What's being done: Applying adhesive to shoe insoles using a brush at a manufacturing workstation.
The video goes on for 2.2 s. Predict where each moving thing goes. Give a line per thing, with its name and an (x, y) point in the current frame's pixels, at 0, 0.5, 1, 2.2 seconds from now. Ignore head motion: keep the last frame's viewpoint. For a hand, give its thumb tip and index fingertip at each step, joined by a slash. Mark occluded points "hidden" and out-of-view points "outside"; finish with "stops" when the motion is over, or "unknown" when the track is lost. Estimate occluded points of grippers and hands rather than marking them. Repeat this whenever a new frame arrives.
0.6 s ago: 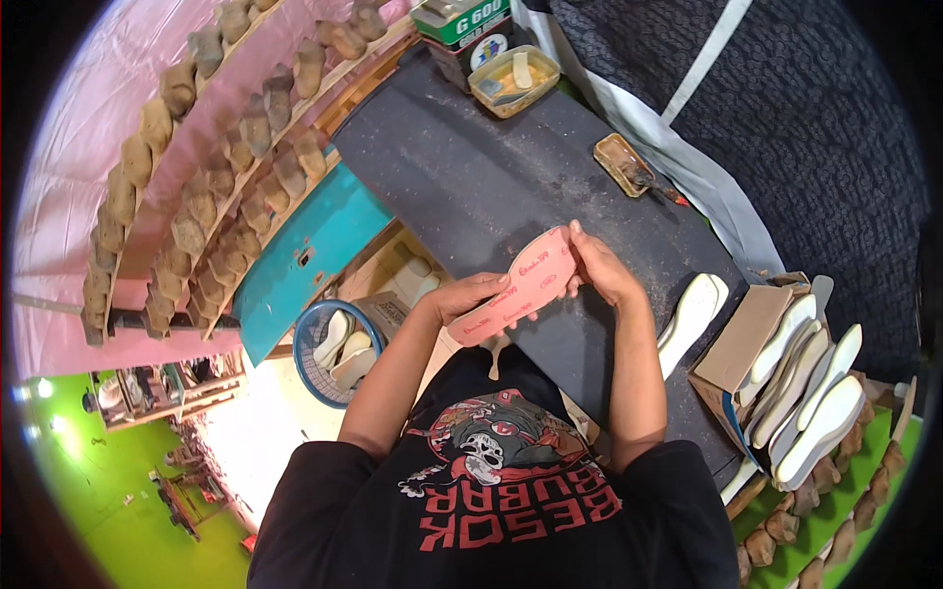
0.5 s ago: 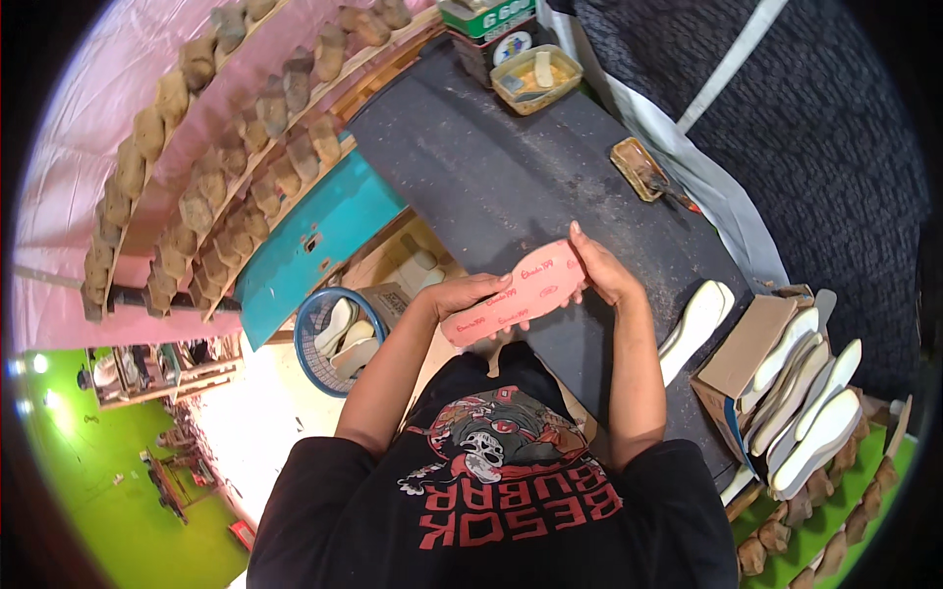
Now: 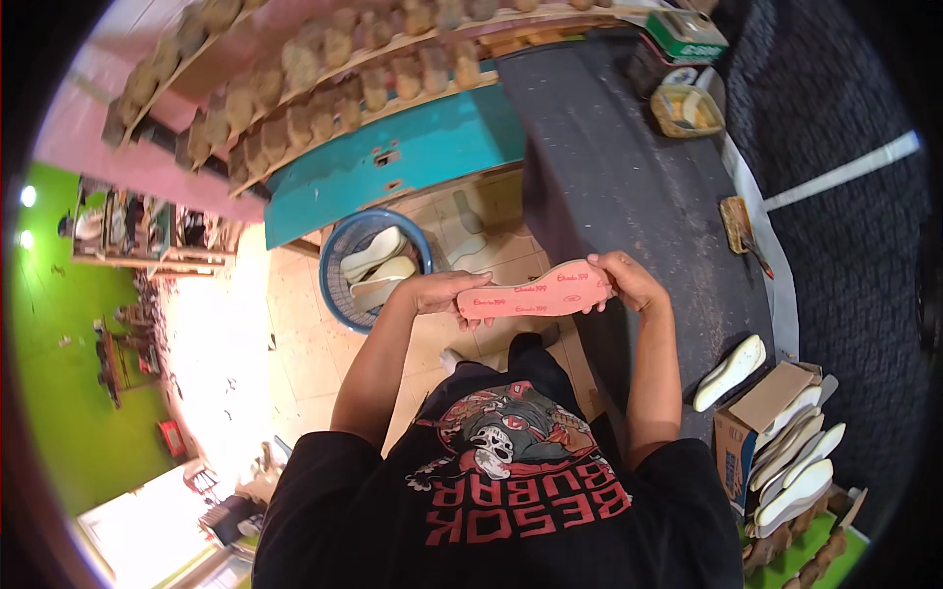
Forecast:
pink and white shoe insole: (533, 297) (438, 314) (362, 286) (381, 256)
left hand: (492, 274)/(502, 312) (398, 341)/(410, 324) (348, 315)/(336, 291) (365, 279)/(359, 257)
right hand: (590, 257)/(577, 278) (463, 297)/(465, 289) (401, 288)/(383, 261) (407, 265)/(397, 248)

